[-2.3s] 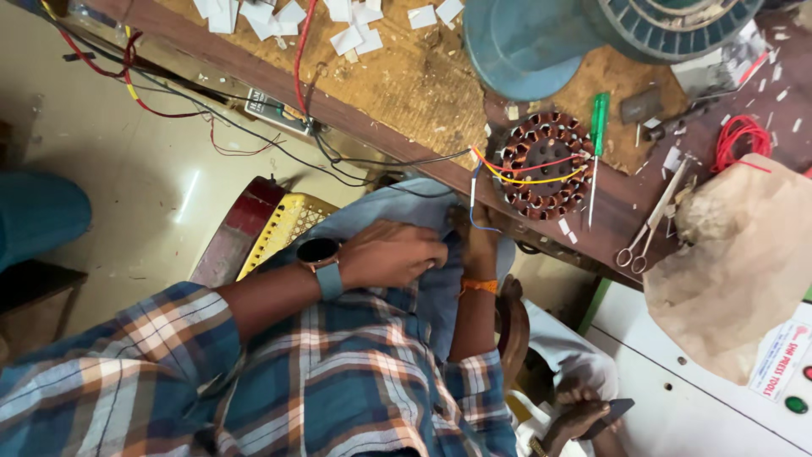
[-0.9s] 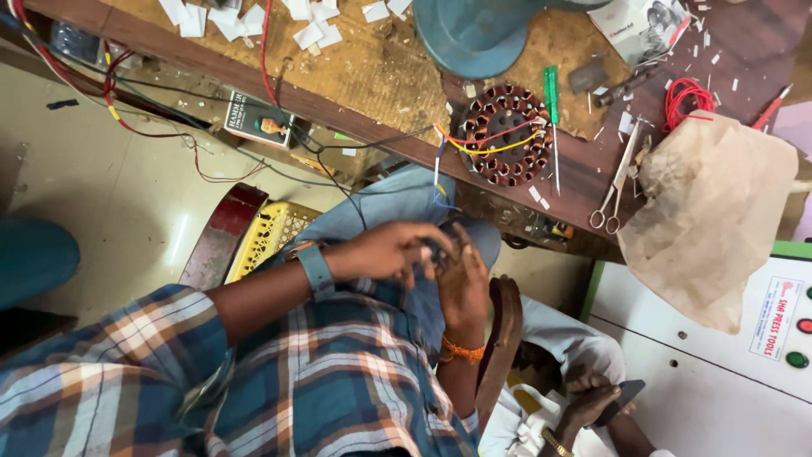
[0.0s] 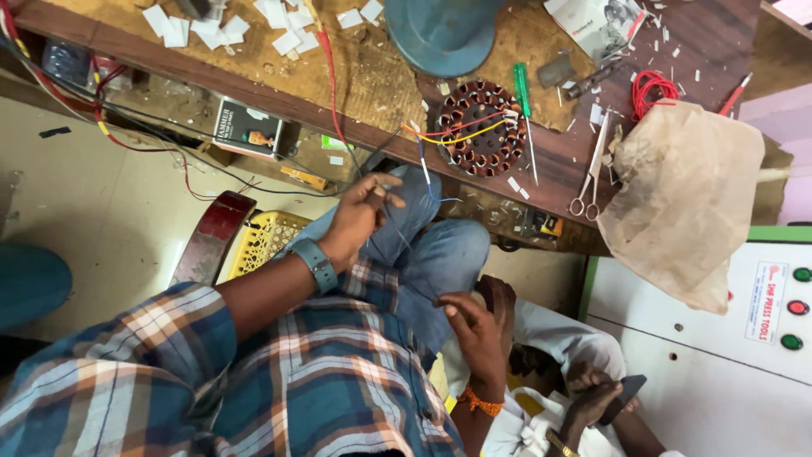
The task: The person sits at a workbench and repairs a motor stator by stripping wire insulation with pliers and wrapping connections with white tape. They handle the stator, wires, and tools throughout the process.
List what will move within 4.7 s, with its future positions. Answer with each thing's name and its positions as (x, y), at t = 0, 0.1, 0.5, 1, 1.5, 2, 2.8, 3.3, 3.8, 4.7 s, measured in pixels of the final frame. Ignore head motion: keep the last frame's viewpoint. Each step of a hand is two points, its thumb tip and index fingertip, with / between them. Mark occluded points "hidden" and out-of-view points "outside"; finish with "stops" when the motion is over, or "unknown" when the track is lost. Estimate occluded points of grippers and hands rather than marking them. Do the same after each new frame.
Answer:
black test lead wire: (386, 209) (376, 201) (350, 213) (347, 197) (349, 202) stops
left hand: (388, 184)/(406, 181) (388, 187)/(409, 189) (405, 243)/(433, 232) (410, 239)/(420, 234) (401, 248)/(408, 242) (398, 242)/(404, 237) (400, 241)/(407, 238) (409, 240)/(419, 238) (434, 191)/(444, 152) (452, 179)/(453, 171)
right hand: (442, 308)/(435, 300) (445, 308)/(447, 293) (471, 297)/(469, 286) (417, 269)/(411, 263) (420, 263)/(415, 256) (424, 253)/(420, 248) (422, 253)/(417, 249) (438, 254)/(434, 251) (500, 231)/(493, 230) (479, 179)/(470, 195)

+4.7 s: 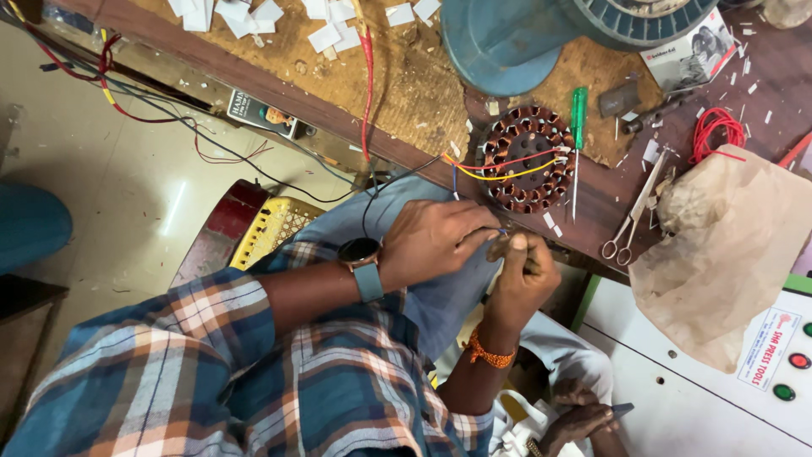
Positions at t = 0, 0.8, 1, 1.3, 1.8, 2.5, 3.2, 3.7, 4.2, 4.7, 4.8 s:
copper-wound motor stator: (528, 159) (528, 159) (528, 159) (528, 159) (528, 159) (528, 159) (532, 157) (510, 162) stops
blue lead wire with white sleeve: (457, 198) (454, 185) (454, 188) (454, 190) (453, 187) (455, 190) (444, 196) (437, 201) stops
left hand: (491, 237)/(492, 227) (488, 218)/(486, 212) (487, 222)/(487, 214) (484, 224)/(487, 218) (485, 218)/(485, 213) (486, 234)/(490, 222) (525, 218)/(592, 145) (501, 182)/(575, 151) (523, 184)/(620, 189) (437, 324)/(454, 324) (443, 303)/(460, 303)
right hand: (517, 234)/(504, 246) (535, 230)/(548, 210) (522, 220)/(506, 221) (511, 222)/(500, 228) (510, 219)/(514, 218) (510, 274)/(504, 266) (459, 303)/(456, 297) (443, 313)/(440, 305) (438, 312)/(435, 304) (547, 277)/(553, 265) (554, 261)/(569, 245)

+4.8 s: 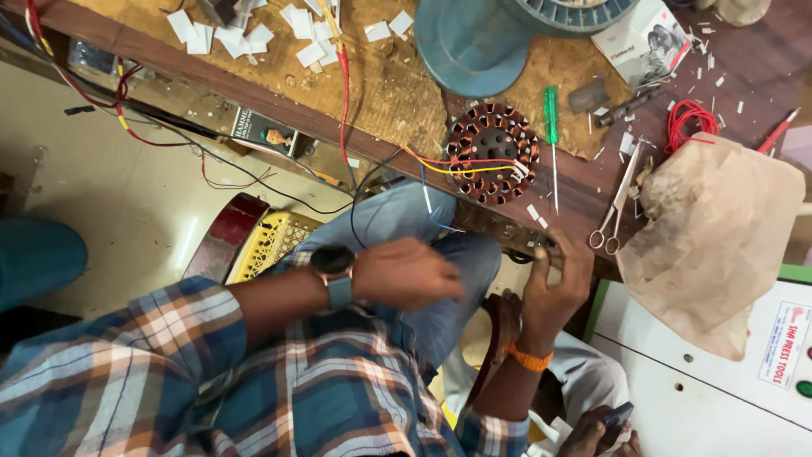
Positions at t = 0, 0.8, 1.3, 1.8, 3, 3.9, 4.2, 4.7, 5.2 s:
left hand: (433, 295)/(450, 295) (480, 208)/(498, 192) (455, 226)/(467, 216) (449, 214)/(461, 201) (436, 194)/(460, 184) (437, 181)/(468, 146) (432, 192)/(460, 150) (307, 244)/(334, 237) (395, 221)/(416, 223)
right hand: (542, 249)/(554, 232) (545, 202)/(553, 192) (521, 197)/(527, 193) (536, 188)/(527, 173) (530, 188)/(533, 183) (523, 184)/(524, 183) (447, 334)/(413, 331) (455, 336)/(441, 339) (503, 156)/(494, 153)

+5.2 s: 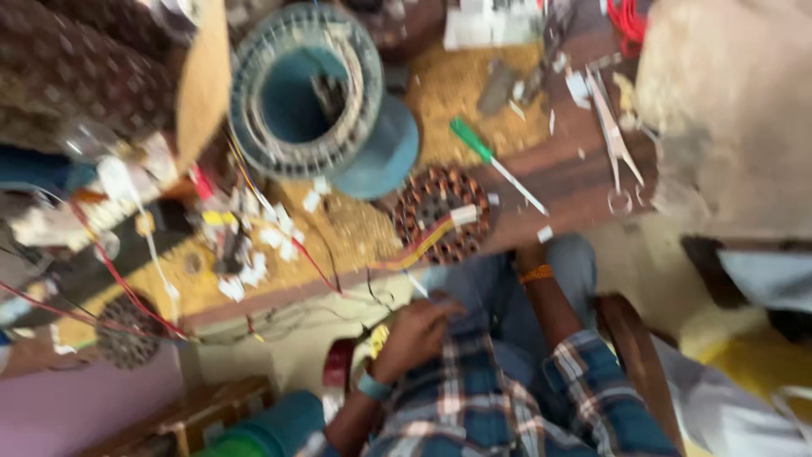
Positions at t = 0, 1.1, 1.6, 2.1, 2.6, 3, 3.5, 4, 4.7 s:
blue lead wire with white sleeve: (417, 286) (417, 286) (417, 286) (417, 286) (417, 286) (424, 294) (459, 298) (463, 301) (457, 295)
left hand: (442, 320)/(460, 311) (528, 357)/(544, 353) (636, 430)/(655, 430) (499, 387)/(517, 388) (393, 333)/(400, 332) (432, 319)/(427, 306) (436, 309)/(435, 301) (441, 307)/(437, 300) (436, 301)/(429, 294)
right hand: (505, 188)/(499, 189) (676, 344)/(668, 329) (676, 337)/(664, 320) (645, 347)/(641, 333) (532, 341)/(529, 331) (508, 338)/(501, 329) (469, 299)/(470, 300) (467, 304)/(471, 295) (496, 284)/(493, 281)

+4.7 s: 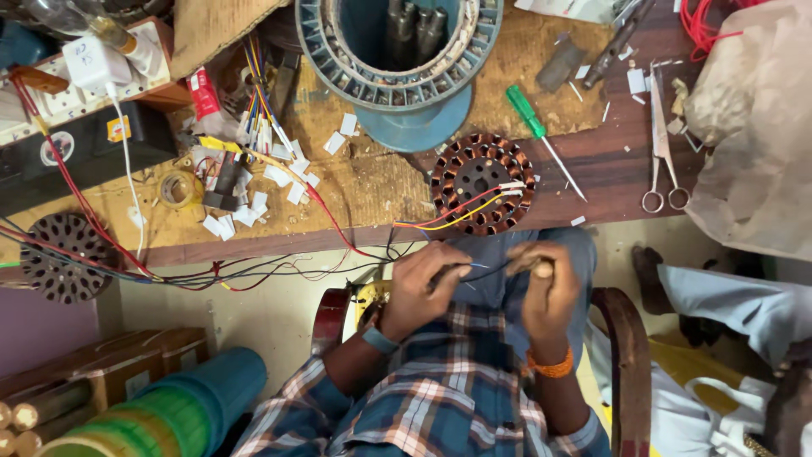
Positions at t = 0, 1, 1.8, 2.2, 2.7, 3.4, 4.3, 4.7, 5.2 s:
blue lead wire with white sleeve: (477, 265) hidden (448, 250) (446, 245) (443, 255) stops
small white insulation sleeve: hidden hidden hidden hidden (597, 217) (536, 306) (500, 309) (506, 335) (565, 307)
left hand: (469, 266)/(465, 258) (489, 261)/(500, 249) (460, 287)/(462, 278) (448, 268)/(449, 259) (514, 287)/(524, 262) (526, 315)/(528, 300) (487, 319)/(485, 313) (496, 342)/(489, 335) (498, 320)/(507, 301)
right hand: (530, 257)/(525, 255) outside (585, 84)/(588, 70) (586, 69)/(589, 59) (608, 212)/(607, 196) (538, 312)/(555, 313) (501, 319)/(507, 299) (511, 329)/(516, 336) (580, 308)/(574, 305)

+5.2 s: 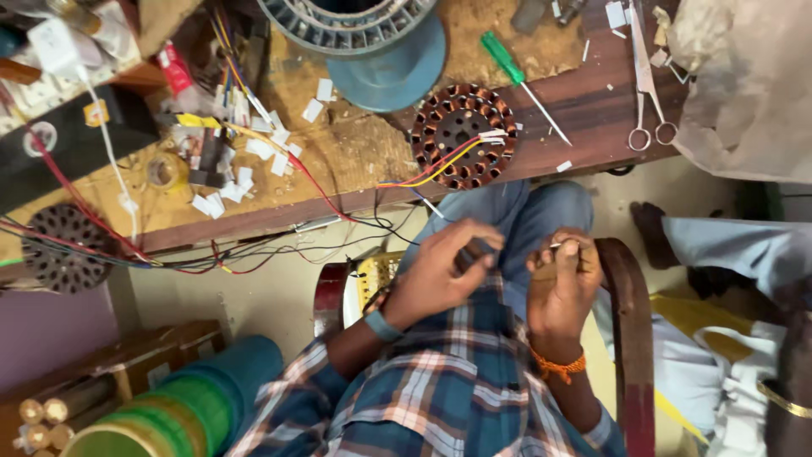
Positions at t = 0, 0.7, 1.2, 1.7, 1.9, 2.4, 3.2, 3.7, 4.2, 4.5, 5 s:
blue lead wire with white sleeve: (433, 208) (433, 208) (424, 192) (431, 197) (434, 199) (442, 204) (419, 188) (417, 189) (419, 189) stops
small white insulation sleeve: (556, 246) (507, 250) hidden hidden hidden hidden hidden hidden hidden hidden hidden
left hand: (489, 262)/(495, 241) (503, 250)/(507, 239) (492, 218)/(498, 205) (479, 198)/(491, 188) (486, 200)/(492, 192) (466, 209)/(465, 199) (516, 175)/(519, 154) (518, 162)/(515, 150) (518, 162)/(515, 153) (518, 157)/(513, 118) (517, 161)/(517, 130)
right hand: (571, 245)/(565, 243) (511, 258)/(519, 246) (536, 258)/(539, 255) (563, 258)/(572, 253) (539, 237)/(546, 231) (557, 134)/(559, 109) (588, 214)/(576, 209) (571, 187)/(577, 192) (571, 170)/(580, 176) (546, 165)/(557, 168) (545, 159)/(554, 161)

